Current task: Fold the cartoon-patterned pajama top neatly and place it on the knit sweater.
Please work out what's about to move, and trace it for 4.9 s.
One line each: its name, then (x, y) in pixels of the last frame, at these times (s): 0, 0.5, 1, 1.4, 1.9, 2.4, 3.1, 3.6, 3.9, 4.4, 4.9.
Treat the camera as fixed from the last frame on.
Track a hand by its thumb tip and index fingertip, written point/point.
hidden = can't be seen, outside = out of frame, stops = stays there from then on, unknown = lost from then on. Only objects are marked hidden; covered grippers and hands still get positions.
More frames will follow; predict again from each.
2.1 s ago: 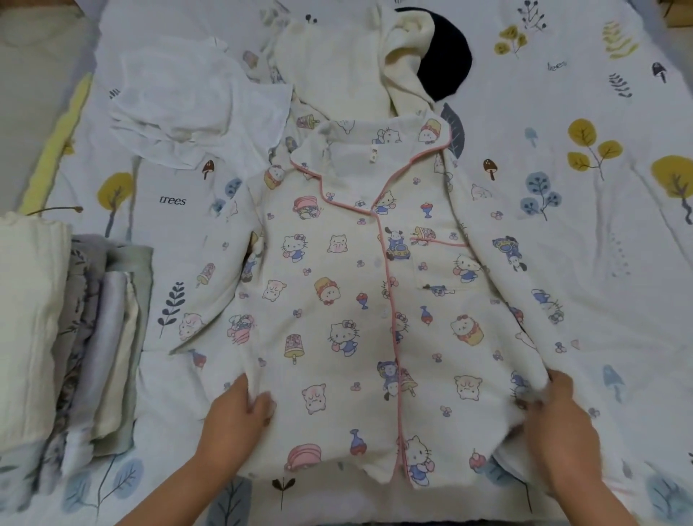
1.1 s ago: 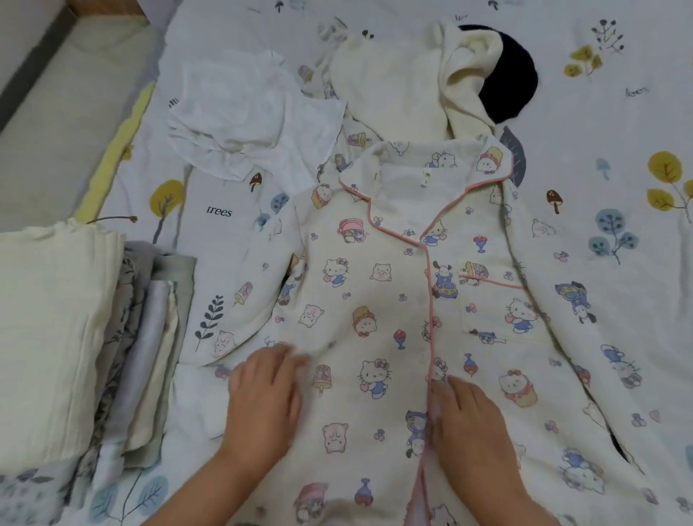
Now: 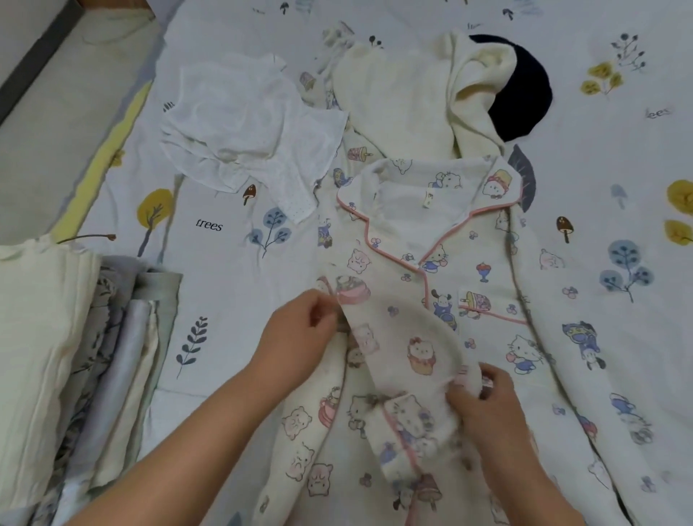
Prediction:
cartoon-patterned pajama top: (428, 352) (427, 350) (418, 345) (414, 347) (413, 347) (406, 348) (403, 356) (423, 352) (403, 354) stops
left hand: (330, 311)/(342, 305) (329, 282)/(337, 274) (328, 221)/(311, 193) (317, 266)/(299, 273) (359, 250)/(362, 225) (422, 364)/(417, 332) (446, 386)/(459, 348) (548, 374)/(578, 402) (375, 362)/(373, 379) (341, 420)/(351, 410) (438, 294)/(430, 312)
right hand: (447, 383)/(460, 362) (411, 419)/(421, 390) (513, 426)/(507, 420) (499, 373)/(512, 361) (511, 392)/(506, 375) (440, 401)/(460, 348) (666, 466)/(658, 460) (517, 412)/(510, 348) (459, 425)/(445, 401) (510, 323)/(502, 326) (537, 341)/(540, 343)

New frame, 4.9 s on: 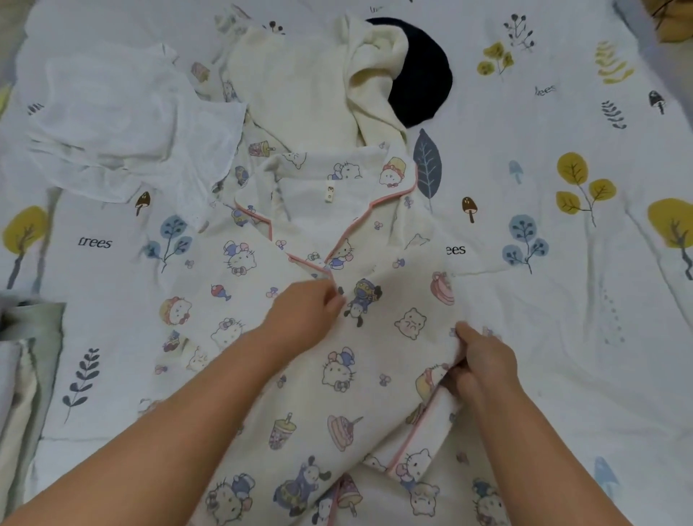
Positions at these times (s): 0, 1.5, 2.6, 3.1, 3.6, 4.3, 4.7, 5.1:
cartoon-patterned pajama top: (325, 358) (323, 365) (312, 393) (342, 256) (341, 255) (335, 255) (336, 253) (341, 295)
left hand: (343, 290)/(336, 309) (282, 460)/(287, 419) (125, 488)/(134, 501) (144, 180)/(144, 185) (173, 223)/(171, 238) (261, 245)/(249, 211) (300, 358)/(311, 301) (236, 409)/(295, 343)
right hand: (446, 323)/(449, 324) (342, 448)/(351, 388) outside/(542, 499) (547, 204)/(533, 206) (507, 211)/(509, 230) (412, 251)/(418, 215) (388, 364)/(364, 304) (403, 392)/(357, 334)

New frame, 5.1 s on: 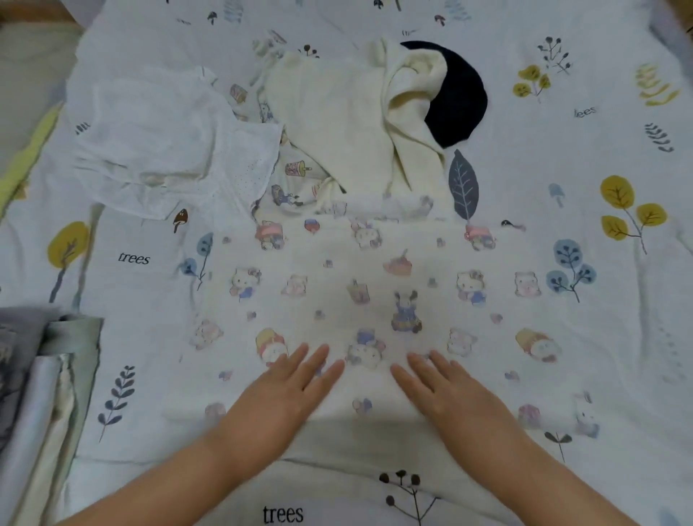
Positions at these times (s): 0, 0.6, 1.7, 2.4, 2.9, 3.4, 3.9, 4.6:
cartoon-patterned pajama top: (379, 320) (378, 394) (376, 380) (374, 385) (373, 395) (290, 404) (284, 398) (285, 396)
left hand: (271, 438)/(332, 370) (307, 315)/(290, 266) (326, 309)/(326, 277) (416, 439)/(397, 393) (410, 407)/(405, 360) (217, 359)/(276, 379) (290, 401)/(279, 360) (314, 368)/(315, 347)
right hand: (446, 427)/(396, 362) (451, 317)/(452, 271) (392, 322)/(394, 279) (538, 428)/(551, 431) (507, 442)/(502, 418) (212, 497)/(241, 418) (316, 426)/(338, 386) (367, 387)/(401, 333)

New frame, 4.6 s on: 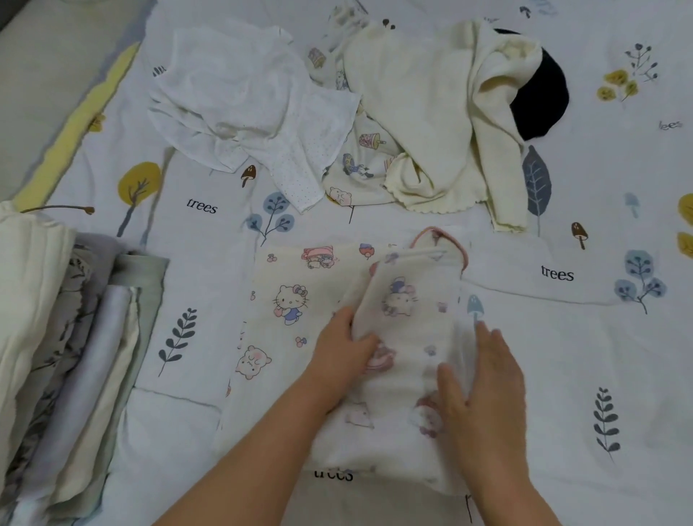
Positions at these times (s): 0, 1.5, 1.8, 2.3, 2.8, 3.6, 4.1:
cartoon-patterned pajama top: (352, 358) (362, 366) (353, 366) (351, 368) (370, 373) (424, 374) (470, 378)
left hand: (381, 336)/(382, 317) (401, 304)/(393, 271) (385, 315)/(376, 277) (276, 337)/(243, 335) (347, 356)/(352, 311) (406, 322)/(422, 274) (501, 321)/(499, 322)
right hand: (440, 360)/(480, 313) (375, 450)/(387, 390) (349, 429)/(379, 384) (356, 403)/(382, 355) (394, 380)/(404, 332) (422, 406)/(442, 375) (491, 360)/(482, 353)

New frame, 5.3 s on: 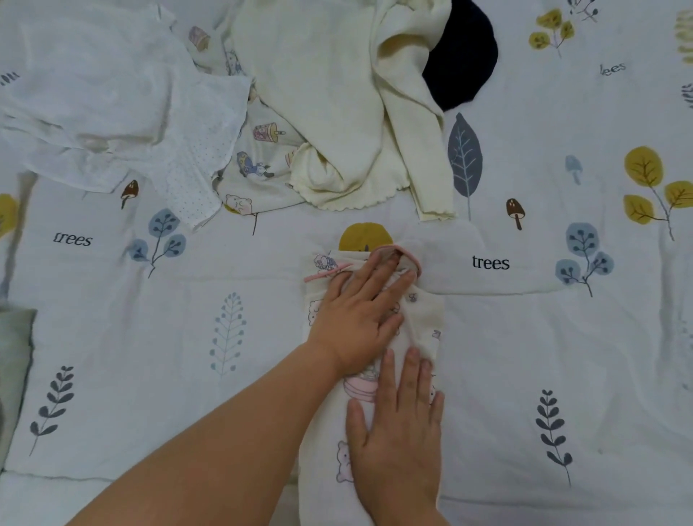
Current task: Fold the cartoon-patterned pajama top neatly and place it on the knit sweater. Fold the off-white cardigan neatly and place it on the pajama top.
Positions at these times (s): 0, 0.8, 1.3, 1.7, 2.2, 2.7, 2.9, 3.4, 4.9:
cartoon-patterned pajama top: (371, 390) (351, 424) outside hidden hidden hidden outside outside hidden
left hand: (398, 309)/(410, 267) (333, 356)/(311, 356) (292, 440)/(282, 383) outside outside outside outside outside outside
right hand: (354, 392)/(385, 363) (366, 376)/(407, 351) (327, 429)/(342, 410) outside outside outside outside outside (287, 271)/(280, 295)

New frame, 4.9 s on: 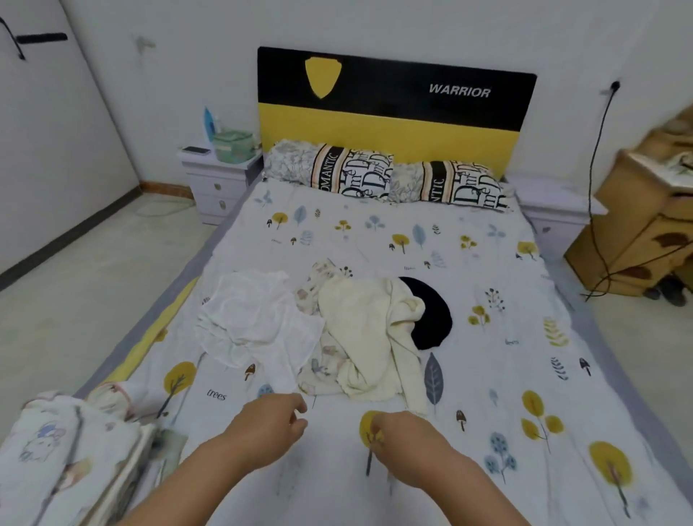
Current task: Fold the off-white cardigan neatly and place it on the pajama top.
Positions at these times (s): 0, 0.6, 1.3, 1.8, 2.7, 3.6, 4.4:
off-white knit cardigan: (370, 334) (370, 334) (369, 340) (372, 377) (396, 363) (389, 365) (461, 309)
left hand: (307, 411)/(310, 400) (344, 365)/(345, 359) (363, 375)/(364, 354) (334, 377)/(340, 375) (444, 376)/(483, 364) (471, 217)/(457, 217) (391, 432)/(385, 421)
right hand: (376, 435)/(370, 440) (410, 372)/(406, 376) (394, 351)/(386, 334) (395, 413)/(388, 412) (416, 348)/(421, 336) (392, 251)/(453, 143) (586, 75)/(630, 29)

